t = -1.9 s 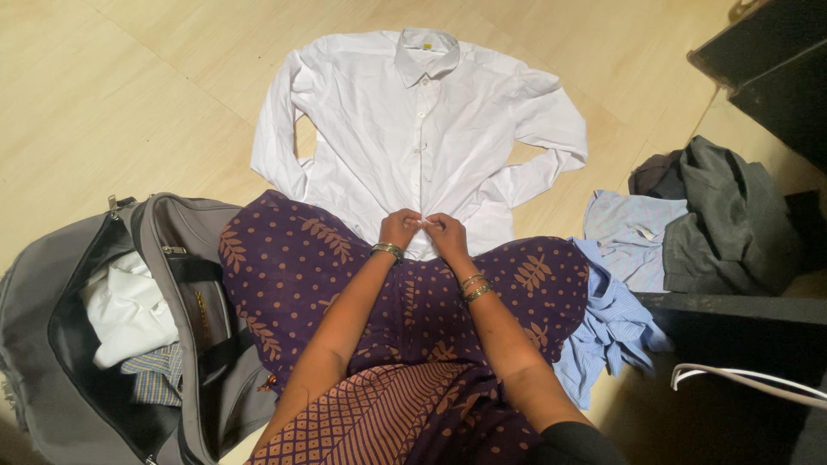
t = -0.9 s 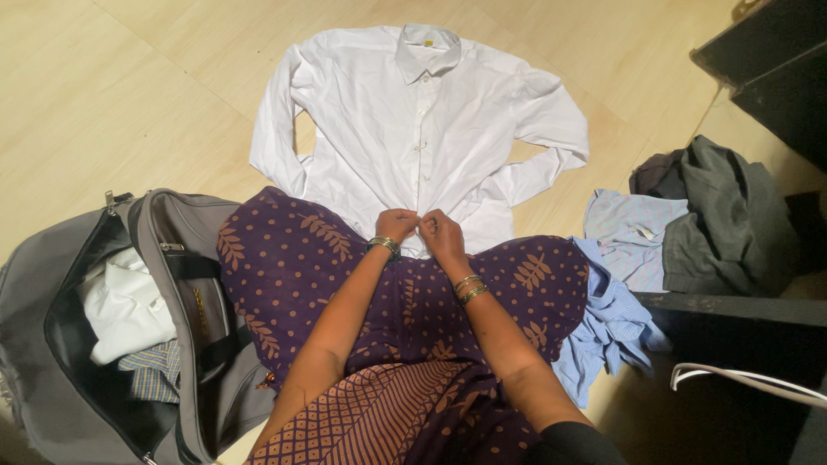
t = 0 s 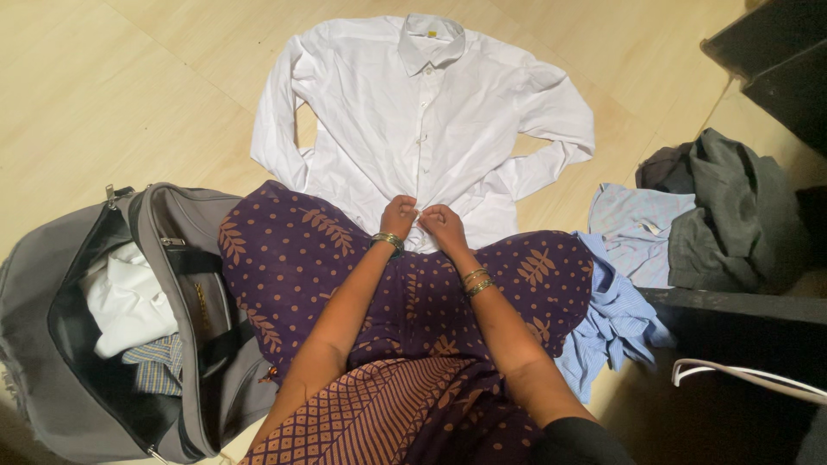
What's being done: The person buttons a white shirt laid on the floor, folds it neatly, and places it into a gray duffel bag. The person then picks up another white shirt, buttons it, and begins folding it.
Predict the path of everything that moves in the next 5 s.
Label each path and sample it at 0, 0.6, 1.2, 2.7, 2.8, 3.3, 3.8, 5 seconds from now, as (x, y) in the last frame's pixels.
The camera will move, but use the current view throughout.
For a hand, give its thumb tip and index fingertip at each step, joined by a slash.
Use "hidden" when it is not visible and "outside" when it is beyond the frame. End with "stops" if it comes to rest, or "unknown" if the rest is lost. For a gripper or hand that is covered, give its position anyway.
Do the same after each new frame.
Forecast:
white long-sleeved shirt: (423, 137) (428, 155) (423, 155) (422, 156) (423, 156) (422, 156) (422, 165) (424, 165)
left hand: (415, 212)/(413, 203) (430, 249)/(425, 246) (417, 222)/(413, 216) (423, 213)/(421, 209) (424, 211)/(420, 210) (419, 213)/(418, 204) (426, 239)/(421, 239) (421, 212)/(421, 208)
right hand: (423, 217)/(424, 215) (427, 216)/(445, 202) (430, 213)/(436, 214) (429, 216)/(428, 211) (430, 214)/(429, 209) (426, 218)/(425, 210) (433, 211)/(438, 206) (430, 213)/(429, 213)

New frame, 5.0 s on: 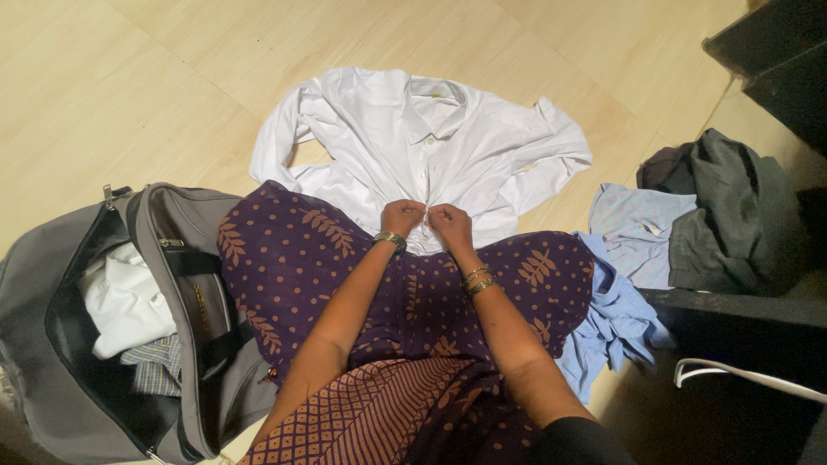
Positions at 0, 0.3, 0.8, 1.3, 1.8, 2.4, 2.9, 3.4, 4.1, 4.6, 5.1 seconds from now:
white long-sleeved shirt: (424, 164) (423, 163) (422, 165) (425, 176) (423, 177) (424, 177) (424, 177) (423, 177) (423, 176) (423, 178) (426, 184)
left hand: (421, 211)/(421, 207) (422, 211)/(421, 209) (424, 214)/(423, 207) (431, 242)/(425, 235) (418, 219)/(416, 212) (423, 212)/(421, 211) (425, 213)/(423, 209) (422, 212)/(423, 205) (423, 212)/(422, 210) (427, 221)/(421, 205) (315, 162)/(307, 144)
right hand: (430, 212)/(428, 213) (425, 216)/(430, 214) (433, 210)/(432, 211) (439, 205)/(444, 202) (429, 214)/(438, 210) (433, 213)/(436, 211) (430, 212)/(435, 211) (428, 214)/(433, 213) (427, 216)/(432, 216) (429, 218)/(429, 217) (421, 261)/(433, 235)

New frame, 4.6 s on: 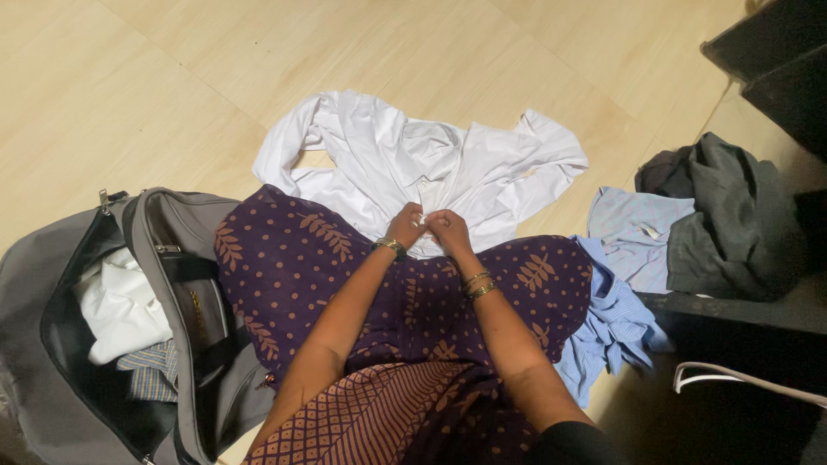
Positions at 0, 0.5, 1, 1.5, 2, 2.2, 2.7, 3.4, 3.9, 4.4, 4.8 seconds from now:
white long-sleeved shirt: (421, 181) (424, 187) (413, 143) (417, 71) (435, 82) (441, 84) (452, 89) (457, 103) (452, 115) (455, 106) (451, 113)
left hand: (425, 224)/(419, 208) (314, 167)/(306, 149) (315, 166)/(297, 148) (284, 155)/(280, 138) (286, 146)/(270, 139) (319, 191)/(297, 185) (288, 141)/(281, 142) (294, 145)/(286, 146) (290, 149)/(286, 145) (306, 146)/(297, 162) (272, 130)/(278, 140)
right hand: (428, 221)/(427, 220) (420, 264)/(431, 238) (433, 195)/(435, 161) (393, 174)/(421, 135) (522, 181)/(526, 181) (536, 186)/(529, 187) (573, 175)/(575, 179) (552, 179)/(581, 194) (544, 213)/(566, 213) (554, 207)/(561, 206) (537, 229)/(537, 218)

